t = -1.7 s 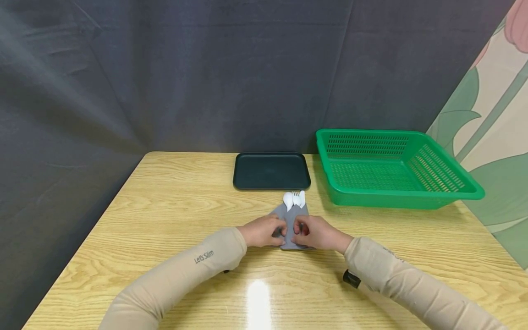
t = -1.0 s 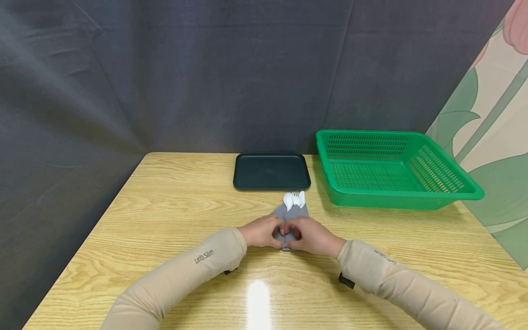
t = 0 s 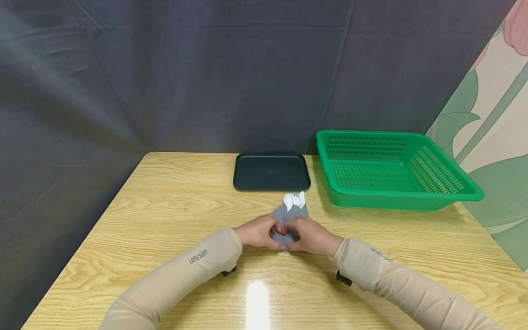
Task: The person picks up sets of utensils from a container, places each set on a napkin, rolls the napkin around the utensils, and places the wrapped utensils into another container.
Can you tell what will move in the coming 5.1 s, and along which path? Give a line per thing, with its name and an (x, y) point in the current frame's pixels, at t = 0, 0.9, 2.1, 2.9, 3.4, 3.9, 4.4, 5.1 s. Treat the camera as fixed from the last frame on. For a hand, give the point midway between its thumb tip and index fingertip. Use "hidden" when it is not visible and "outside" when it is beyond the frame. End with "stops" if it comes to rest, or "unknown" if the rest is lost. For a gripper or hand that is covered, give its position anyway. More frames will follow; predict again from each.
left hand: (287, 241) (259, 231) (262, 229) (277, 225) (283, 223) (287, 223) (291, 223) (299, 224)

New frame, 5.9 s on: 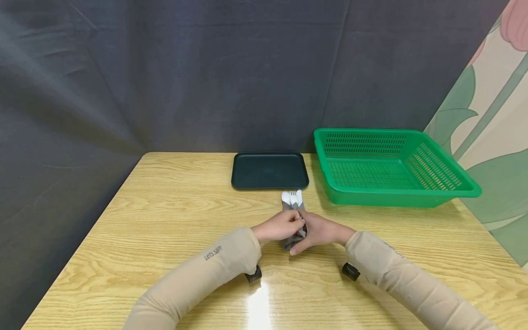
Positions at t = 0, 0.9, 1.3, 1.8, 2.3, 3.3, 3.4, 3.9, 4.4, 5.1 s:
left hand: (307, 226) (304, 223) (299, 225) (306, 229) (305, 232) (311, 236) stops
right hand: (294, 235) (294, 231) (301, 228) (310, 231) (314, 234) (321, 240) stops

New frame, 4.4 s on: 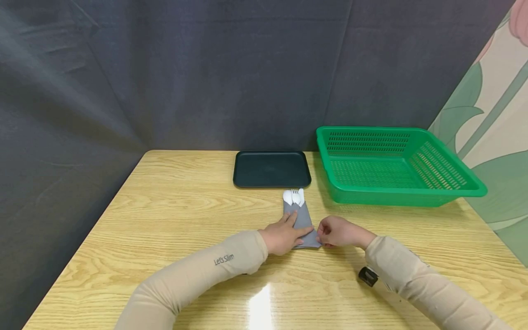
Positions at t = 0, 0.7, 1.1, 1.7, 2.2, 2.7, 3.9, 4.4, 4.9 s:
gray napkin with white plastic cutlery: (299, 219) (299, 219) (300, 219) (300, 219) (299, 220) (300, 219) (299, 221) (296, 216) (295, 201)
right hand: (324, 241) (324, 239) (323, 238) (326, 238) (315, 236) (314, 236) (314, 235) (315, 234) (313, 223)

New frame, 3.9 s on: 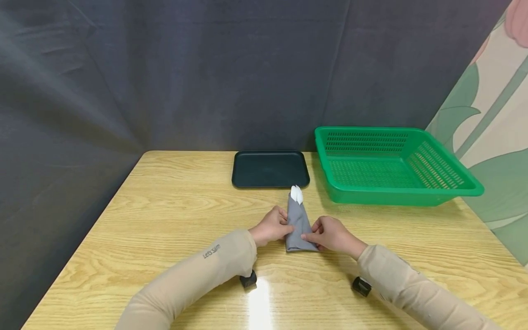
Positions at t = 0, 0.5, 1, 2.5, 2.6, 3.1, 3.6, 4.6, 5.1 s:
gray napkin with white plastic cutlery: (298, 221) (295, 216) (294, 201) (288, 195) stops
left hand: (297, 224) (301, 222) (298, 209) (301, 202) stops
right hand: (313, 235) (313, 234) (311, 223) (307, 220) (307, 220) (309, 221) (308, 220) (312, 224) (317, 215)

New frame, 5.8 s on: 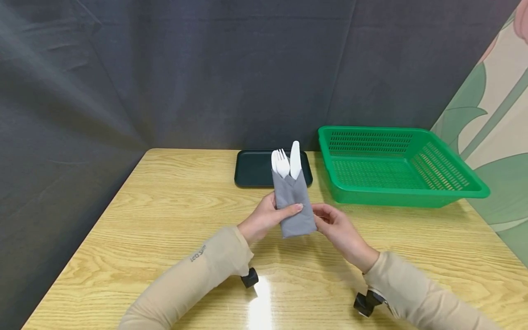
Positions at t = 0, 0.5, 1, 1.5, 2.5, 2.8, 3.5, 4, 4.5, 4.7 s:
left hand: (305, 199) (307, 196) (303, 192) (307, 200) (305, 203) (303, 205) (305, 205) (308, 209) stops

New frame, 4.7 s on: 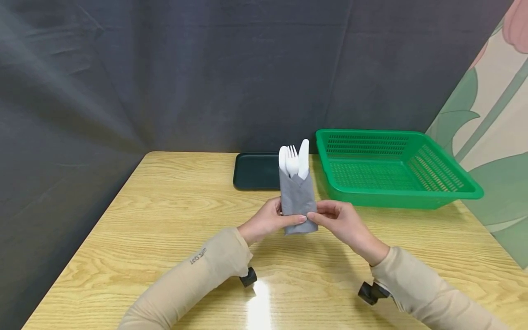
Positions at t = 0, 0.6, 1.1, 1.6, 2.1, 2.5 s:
gray napkin with white plastic cutlery: (297, 190) (306, 189) (309, 187) (333, 174) (348, 168) (350, 168)
left hand: (310, 209) (318, 208) (320, 206) (316, 183) (334, 179) (336, 176)
right hand: (314, 212) (320, 209) (323, 207) (343, 192) (359, 188) (360, 187)

